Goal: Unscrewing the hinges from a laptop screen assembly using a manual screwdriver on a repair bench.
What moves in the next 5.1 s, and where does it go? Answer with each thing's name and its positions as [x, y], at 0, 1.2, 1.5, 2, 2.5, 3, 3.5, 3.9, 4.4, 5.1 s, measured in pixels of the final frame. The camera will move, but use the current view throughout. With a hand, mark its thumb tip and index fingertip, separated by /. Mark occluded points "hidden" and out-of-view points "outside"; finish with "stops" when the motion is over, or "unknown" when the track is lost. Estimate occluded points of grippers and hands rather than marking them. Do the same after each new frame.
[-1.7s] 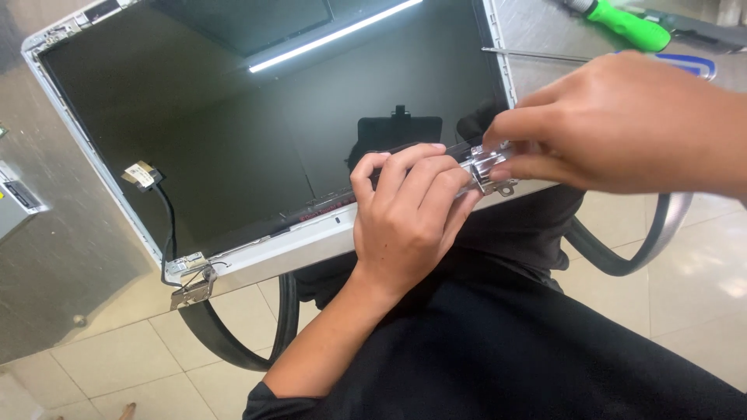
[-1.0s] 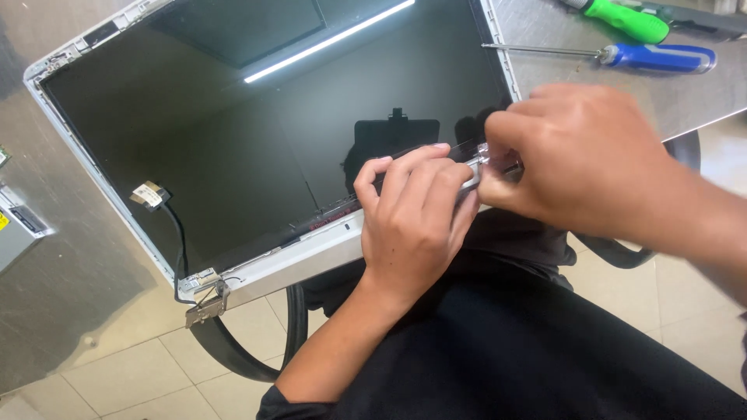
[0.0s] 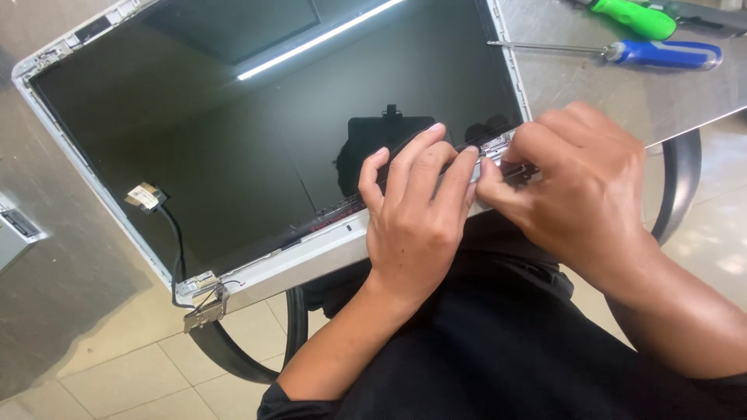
silver hinge cover: [493, 163] [505, 158] [510, 159] [515, 155] [509, 154] [510, 151] [506, 163] [506, 154] stops
left hand: [470, 155]/[471, 156] [492, 173]/[474, 170] [517, 176]/[481, 168] [513, 176]/[485, 166] [501, 175]/[471, 171] [498, 167]/[471, 182] [501, 178]/[479, 161] [506, 178]/[480, 162] [501, 177]/[478, 158] [496, 174]/[482, 161]
right hand: [496, 146]/[518, 169] [554, 123]/[543, 116] [544, 181]/[535, 154] [498, 166]/[523, 138] [492, 159]/[514, 123] [492, 159]/[514, 108] [552, 136]/[496, 149] [536, 203]/[521, 138] [492, 168]/[525, 144] [557, 165]/[510, 129]

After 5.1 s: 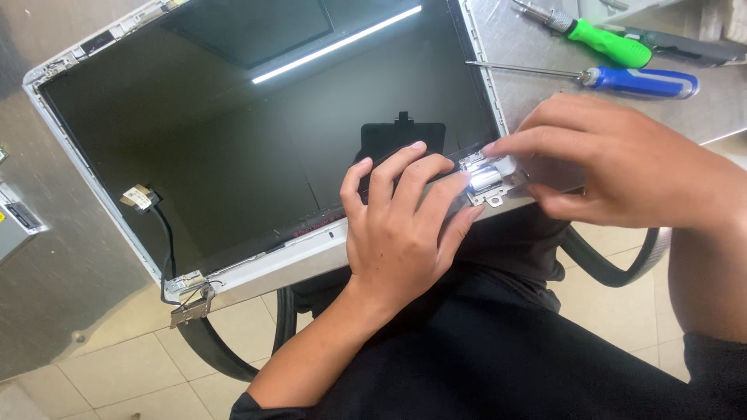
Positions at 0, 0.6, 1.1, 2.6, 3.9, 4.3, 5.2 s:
left hand: [472, 196]/[460, 182] [479, 198]/[465, 175] [469, 197]/[469, 170] [474, 202]/[480, 180] [466, 197]/[464, 172] [470, 198]/[458, 180] [480, 201]/[477, 201]
right hand: [536, 188]/[491, 152] [503, 192]/[512, 171] [496, 222]/[479, 170] [493, 181]/[490, 156] [493, 186]/[486, 170] [493, 186]/[480, 169] [495, 186]/[482, 176]

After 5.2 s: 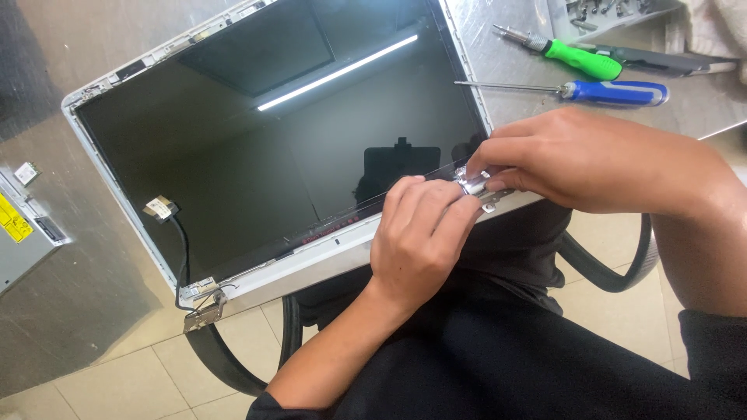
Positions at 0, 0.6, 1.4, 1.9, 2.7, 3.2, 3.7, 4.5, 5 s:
silver hinge cover: [475, 183] [477, 183] [478, 185] [480, 182] [476, 177] [475, 176] [476, 166] [499, 141] outside
right hand: [490, 189]/[478, 181] [495, 170]/[470, 172] [491, 194]/[480, 177] [505, 186]/[504, 176] [494, 189]/[483, 160] [491, 185]/[479, 157] [483, 181]/[484, 155] [518, 137]/[513, 124] outside

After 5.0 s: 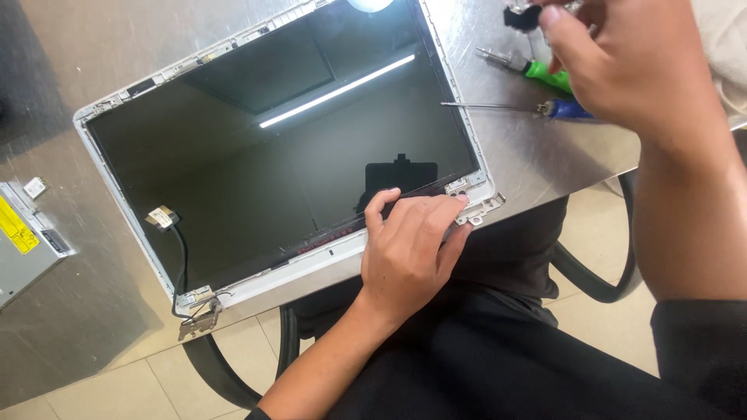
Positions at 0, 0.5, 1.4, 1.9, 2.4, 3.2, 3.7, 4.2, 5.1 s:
silver hinge cover: [524, 18] [501, 37] stops
blue-handled screwdriver: [565, 110] [565, 110] [595, 121] [669, 80] [595, 198] [574, 198] [589, 174] [592, 198] [580, 238]
left hand: [463, 217]/[459, 201] [461, 215]/[461, 201] [471, 212]/[457, 186] [477, 213]/[449, 186] [480, 209]/[441, 180] [473, 210]/[445, 175] [485, 214]/[445, 176] [488, 238]/[443, 201] [496, 201]/[504, 203]
right hand: [550, 11]/[545, 18] [543, 1]/[556, 1] [594, 115]/[611, 95] [684, 105]/[684, 72] [602, 218]/[617, 188] [552, 232]/[655, 180] [505, 217]/[644, 145] [532, 207]/[642, 173] [557, 276]/[573, 206]

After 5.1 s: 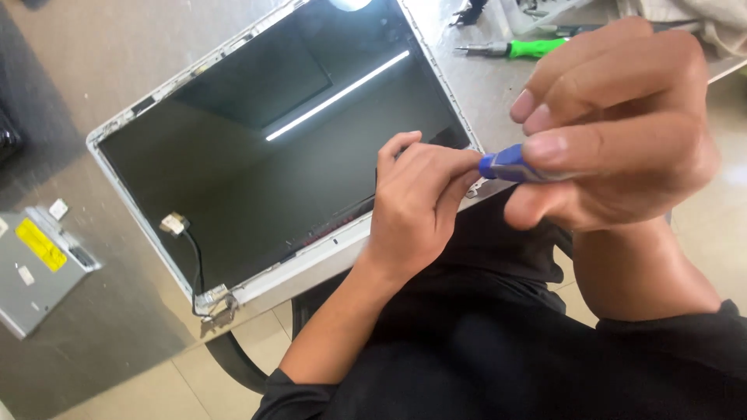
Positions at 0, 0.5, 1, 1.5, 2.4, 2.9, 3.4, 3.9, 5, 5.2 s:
blue-handled screwdriver: [514, 165] [491, 172] [489, 156] [496, 167] [506, 147] [516, 152] [490, 151] [498, 144] [488, 125] [508, 112]
left hand: [473, 166]/[481, 167] [470, 163]/[465, 167] [473, 165]/[469, 167] [481, 168]/[464, 179] [474, 168]/[470, 169] [474, 171]/[474, 169] [479, 170]/[453, 189] [481, 172]/[462, 180] [467, 167]/[455, 162] [458, 164]/[454, 152]
right hand: [523, 220]/[530, 151] [517, 187]/[512, 134] [495, 186]/[484, 82] [502, 214]/[511, 99] [522, 180]/[552, 41] [522, 179]/[562, 43] [491, 191]/[492, 91] [479, 200]/[455, 125] [478, 150]/[497, 90] [497, 135]/[530, 70]

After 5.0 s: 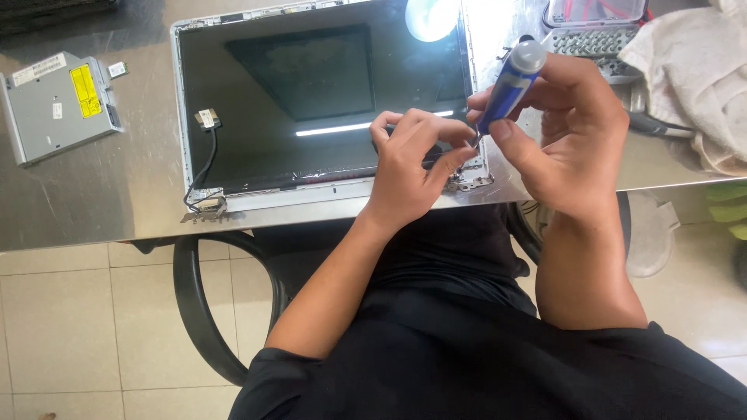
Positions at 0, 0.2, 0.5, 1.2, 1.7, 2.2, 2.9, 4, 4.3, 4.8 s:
blue-handled screwdriver: [505, 96] [524, 88] [600, 63] [542, 92] [521, 110] [510, 114] [502, 120] [508, 119] [493, 122] [491, 111]
small dark screw: hidden [458, 168] [469, 144] [417, 175] [426, 180] [426, 180] hidden hidden hidden hidden
left hand: [475, 149]/[467, 141] [469, 142]/[470, 129] [477, 153]/[473, 126] [412, 171]/[418, 160] [410, 166]/[418, 150] [441, 144]/[449, 124] [466, 160]/[467, 156] [465, 158]/[462, 159] stops
right hand: [491, 117]/[521, 67] [510, 107]/[550, 57] [569, 84]/[637, 33] [523, 114]/[585, 70] [504, 131]/[555, 88] [493, 137]/[537, 93] [486, 141]/[529, 100] [491, 140]/[535, 89] [504, 141]/[500, 71] [488, 166]/[522, 46]

